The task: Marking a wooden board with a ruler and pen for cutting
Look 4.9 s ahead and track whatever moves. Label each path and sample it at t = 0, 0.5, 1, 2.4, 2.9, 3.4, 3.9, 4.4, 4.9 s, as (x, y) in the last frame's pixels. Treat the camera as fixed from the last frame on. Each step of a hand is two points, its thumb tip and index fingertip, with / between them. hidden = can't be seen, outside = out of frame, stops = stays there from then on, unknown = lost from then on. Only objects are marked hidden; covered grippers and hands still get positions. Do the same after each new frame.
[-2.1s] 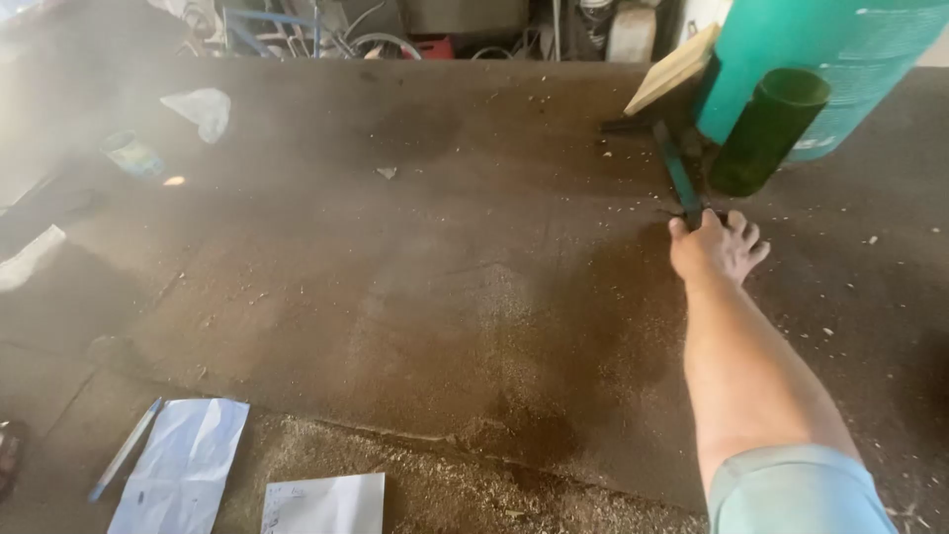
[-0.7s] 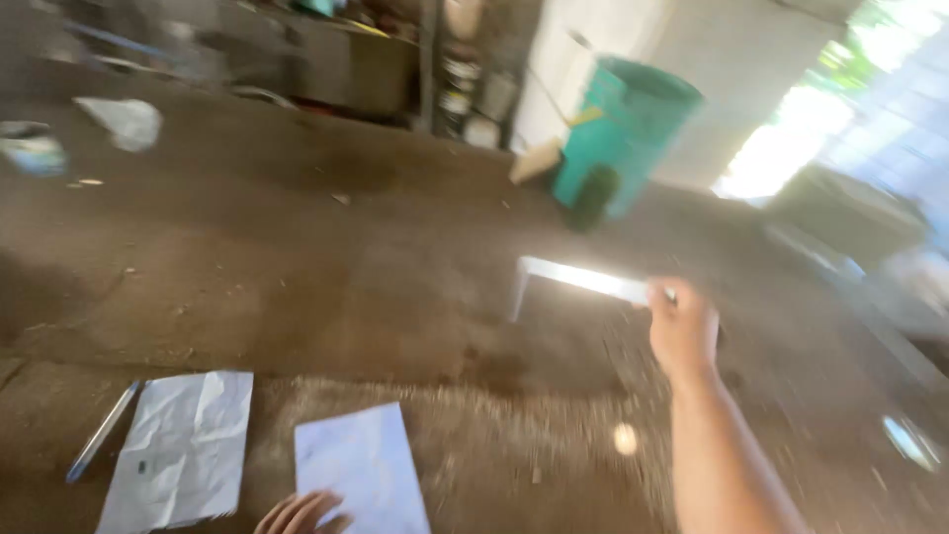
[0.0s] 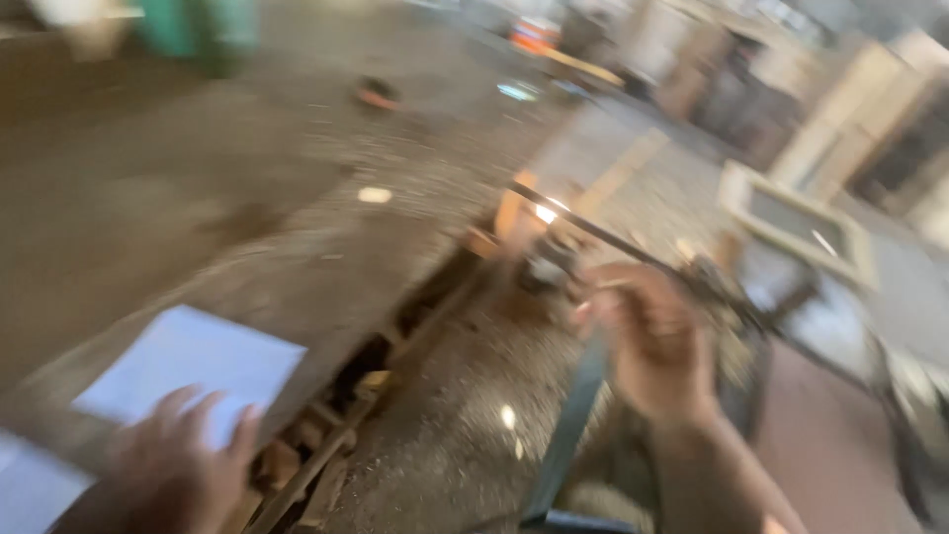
metal try square ruler: (571, 423) outside outside hidden hidden outside outside outside outside
reddish wooden board: (830, 445) (830, 445) (830, 445) (830, 445) (830, 445) (830, 445) (830, 445) (830, 445) outside
right hand: (609, 291)/(594, 276) outside outside unknown

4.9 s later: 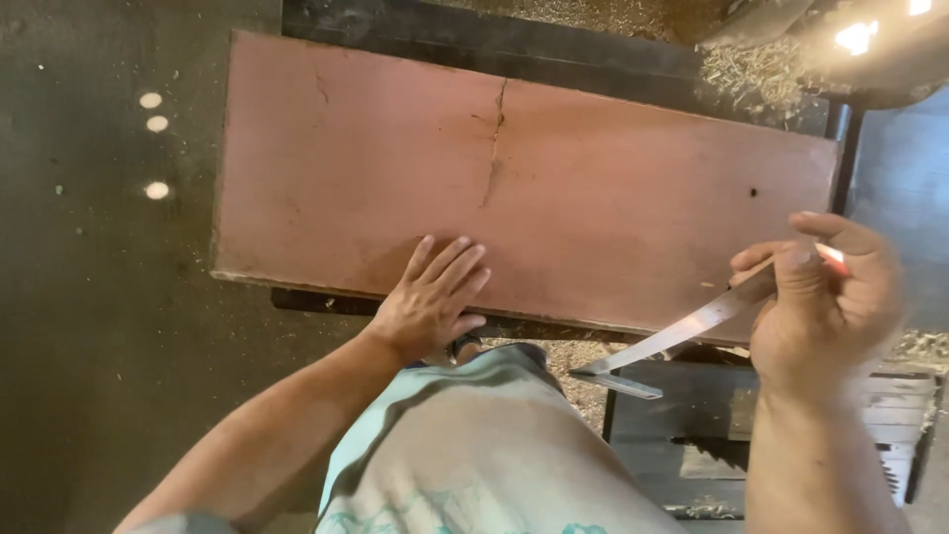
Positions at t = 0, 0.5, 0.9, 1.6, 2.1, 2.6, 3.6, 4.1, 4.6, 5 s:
metal try square ruler: (687, 328) (697, 323) (614, 268) (536, 201) (543, 191) (532, 189) stops
reddish wooden board: (512, 200) (506, 165) (496, 173) stops
left hand: (482, 320)/(486, 267) (485, 282)/(488, 234) (543, 340)/(542, 317) (534, 311)/(525, 325) (527, 305)/(528, 310) (518, 301)/(520, 305) (512, 302)/(512, 314) (513, 303)/(512, 324) stops
right hand: (794, 238)/(800, 222) (779, 222)/(785, 207) (674, 133)/(668, 123) (540, 331)/(536, 300) (543, 309)/(538, 290) (534, 301)/(521, 282) (532, 307)/(528, 283) (532, 307)/(519, 276) stops

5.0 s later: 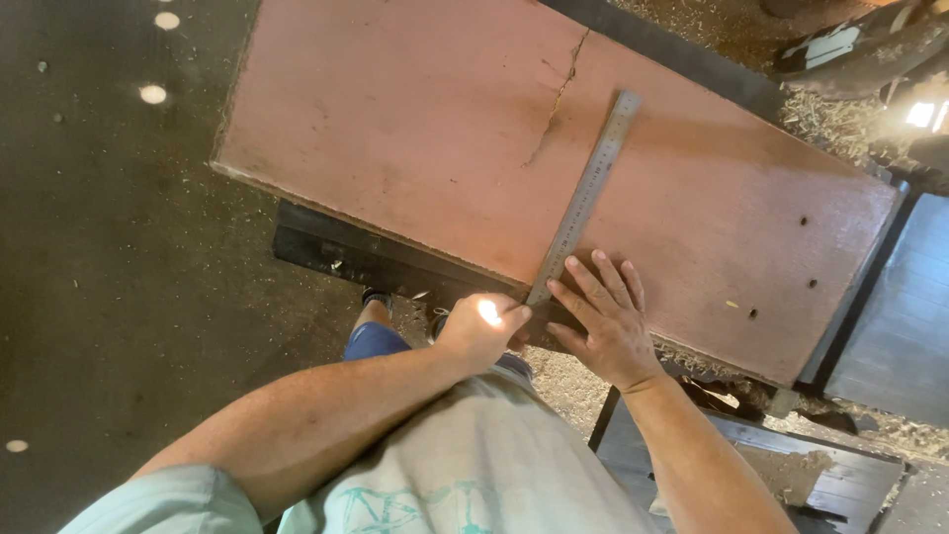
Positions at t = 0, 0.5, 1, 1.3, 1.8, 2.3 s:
metal try square ruler: (583, 200) (585, 197) (581, 201) (586, 208) (604, 205) (612, 208)
left hand: (536, 314)/(533, 332) (534, 309)/(532, 327) (526, 310)/(525, 328) (518, 332)/(506, 357) unknown
right hand: (546, 323)/(547, 282) (547, 322)/(549, 281) (547, 324)/(550, 284) (554, 331)/(557, 282) (569, 328)/(578, 286) (573, 331)/(585, 291)

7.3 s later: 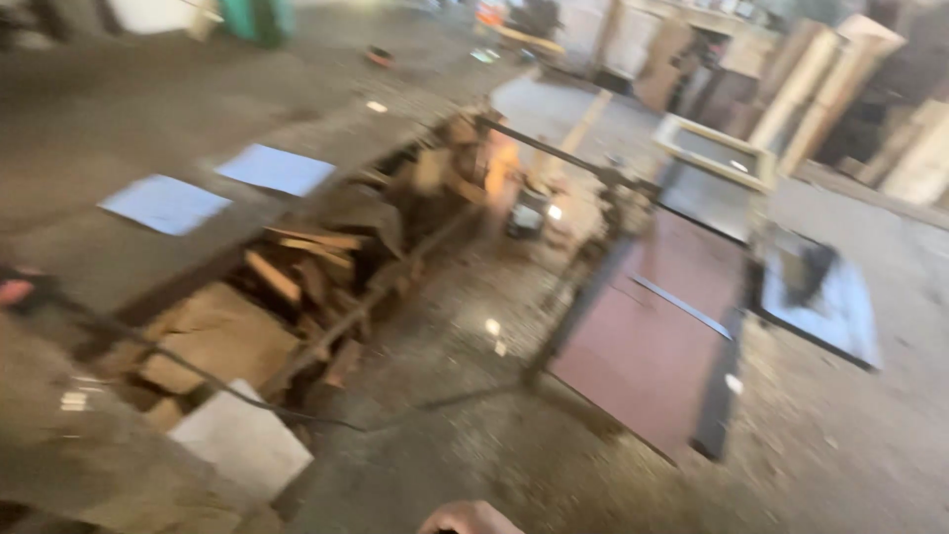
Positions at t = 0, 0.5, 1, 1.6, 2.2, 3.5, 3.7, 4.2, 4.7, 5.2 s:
blue and white pen: hidden outside outside (759, 402) (769, 379) (738, 313) (735, 314) (727, 302) (695, 285) (663, 267)
right hand: (435, 509)/(420, 511) outside outside (827, 406)/(810, 389) (759, 329)/(729, 312) (755, 316)/(733, 313) stops

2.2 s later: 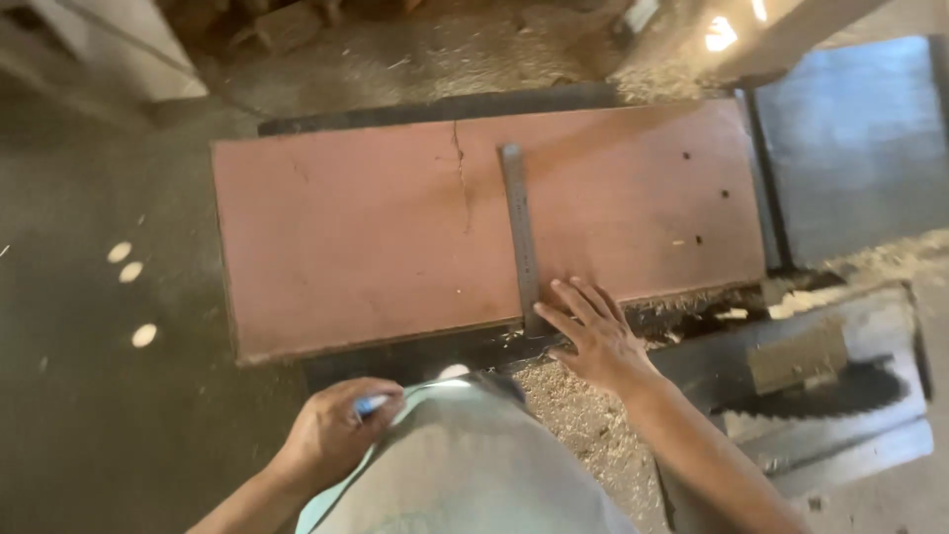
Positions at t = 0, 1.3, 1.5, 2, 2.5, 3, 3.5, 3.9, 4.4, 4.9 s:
blue and white pen: (371, 403) (518, 312) (515, 310) (529, 287) (517, 226) (508, 160) (508, 123) (503, 126) (506, 129) (513, 138)
left hand: (396, 403)/(398, 397) (534, 318)/(526, 314) (534, 316)/(524, 316) (543, 293)/(529, 304) (537, 239)/(518, 250) (524, 177)/(514, 185) (522, 141)/(514, 150) (518, 136)/(510, 143) (517, 139)/(510, 142) (528, 149)/(514, 155)
right hand: (547, 356)/(536, 303) (567, 340)/(547, 310) (569, 339)/(549, 311) (572, 338)/(545, 307) (577, 335)/(548, 302) (578, 335)/(545, 303) (580, 332)/(542, 302) (581, 333)/(542, 302) (584, 328)/(543, 302) (588, 325)/(545, 302)

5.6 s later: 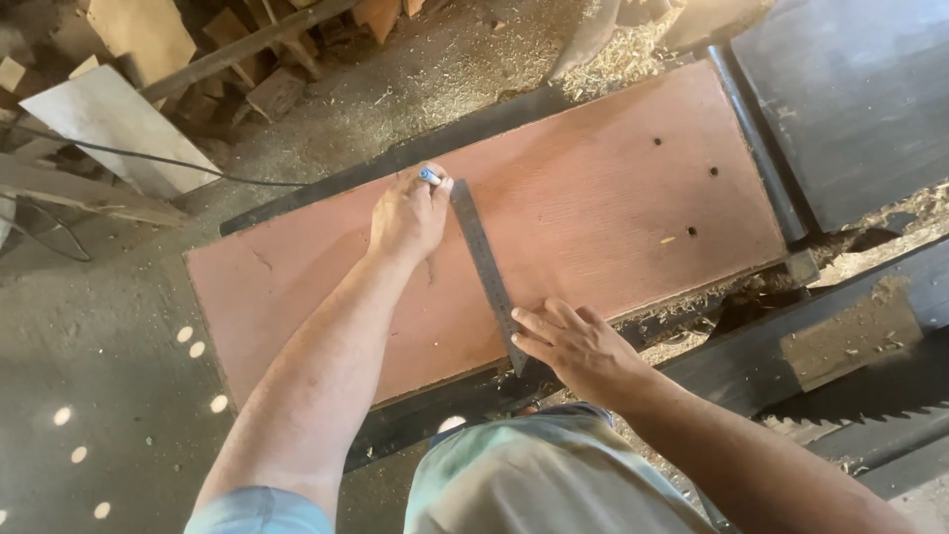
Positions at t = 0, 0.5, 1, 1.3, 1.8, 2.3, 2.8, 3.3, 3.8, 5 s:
metal try square ruler: (488, 274) (488, 274) (488, 276) (486, 277) (482, 273) (483, 275) (472, 246) (467, 220) (461, 218) (448, 219)
blue and white pen: (432, 178) (432, 179) (454, 224) (474, 280) (498, 343) (468, 383) (401, 378) (472, 340) (469, 329) (483, 317)
left hand: (447, 182)/(446, 186) (448, 181)/(446, 182) (464, 232)/(463, 228) (489, 282)/(475, 286) (512, 350)/(500, 349) (487, 392)/(489, 384) (415, 376)/(415, 360) (487, 353)/(480, 320) (469, 329)/(482, 309) (487, 316)/(491, 306)
right hand: (565, 353)/(516, 337) (570, 352)/(517, 338) (565, 353)/(514, 337) (560, 363)/(516, 339) (555, 368)/(518, 345) (561, 373)/(518, 345) (525, 344)/(499, 322) (521, 321)/(504, 310) (525, 314)/(526, 315) (467, 251)/(451, 207)

